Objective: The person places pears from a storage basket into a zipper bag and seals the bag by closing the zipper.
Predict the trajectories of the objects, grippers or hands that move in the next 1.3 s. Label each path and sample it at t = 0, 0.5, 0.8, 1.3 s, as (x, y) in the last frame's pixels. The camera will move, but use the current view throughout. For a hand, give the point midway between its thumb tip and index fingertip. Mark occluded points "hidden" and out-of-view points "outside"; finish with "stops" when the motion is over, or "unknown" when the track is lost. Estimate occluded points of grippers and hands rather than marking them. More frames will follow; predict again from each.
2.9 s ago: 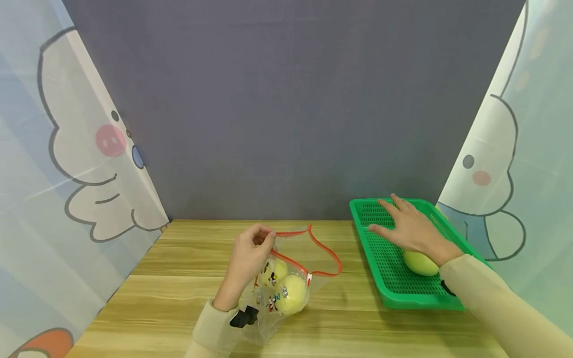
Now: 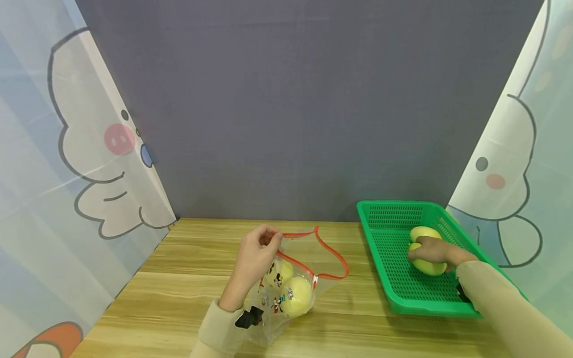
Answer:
yellow pear: (428, 259) (424, 250) (423, 246) (419, 239)
right hand: (418, 251) (413, 248) (413, 243) (409, 235)

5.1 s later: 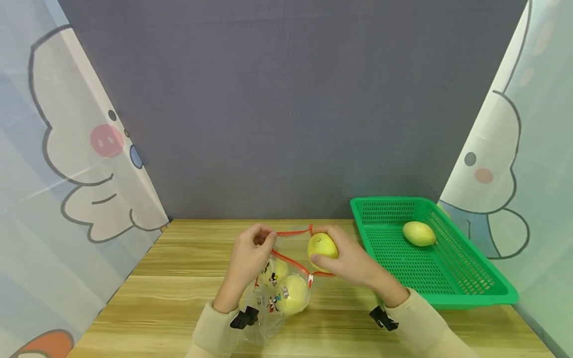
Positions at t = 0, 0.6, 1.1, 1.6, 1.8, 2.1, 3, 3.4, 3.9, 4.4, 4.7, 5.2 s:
yellow pear: (322, 252) (309, 257) (297, 286) stops
right hand: (311, 250) (304, 245) (307, 245) (319, 241) (322, 235) (328, 223) (352, 204) (365, 201) (375, 202) (386, 205) (392, 207) (399, 214)

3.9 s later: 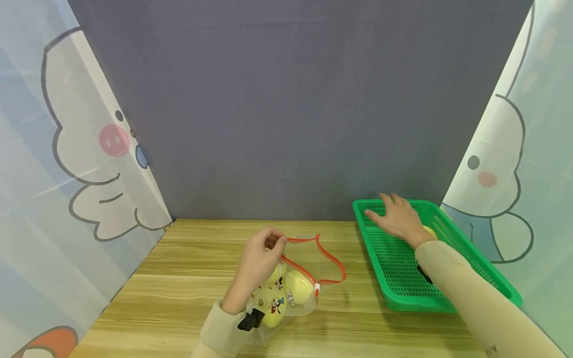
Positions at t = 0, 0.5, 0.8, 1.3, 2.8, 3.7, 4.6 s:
yellow pear: (428, 233) hidden hidden hidden (414, 245) (409, 235) (403, 229)
right hand: (377, 204) (389, 207) (395, 209) (401, 217) (403, 236) (397, 225) (393, 221)

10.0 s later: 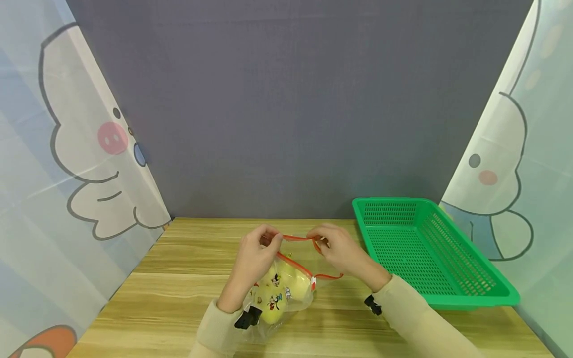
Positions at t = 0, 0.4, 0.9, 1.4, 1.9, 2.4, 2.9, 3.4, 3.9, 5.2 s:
clear zipper bag with red seal: (286, 282) (288, 282) (293, 281) (285, 273) (285, 273) (295, 260) (292, 250) (297, 254) (305, 257) (295, 257)
left hand: (281, 240) (284, 240) (284, 248) (315, 303) (305, 304) (290, 278) (249, 236) (237, 224) (245, 223) (250, 225)
right hand: (312, 244) (312, 245) (313, 245) (315, 244) (314, 245) (324, 234) (338, 217) (355, 215) (368, 218) (319, 214)

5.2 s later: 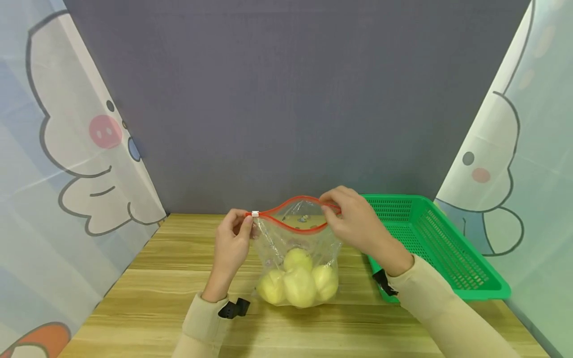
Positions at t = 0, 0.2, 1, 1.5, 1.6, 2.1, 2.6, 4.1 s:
right hand: (320, 210) (304, 210) (252, 220) (253, 222) (254, 222) (256, 224) (265, 225) (268, 224)

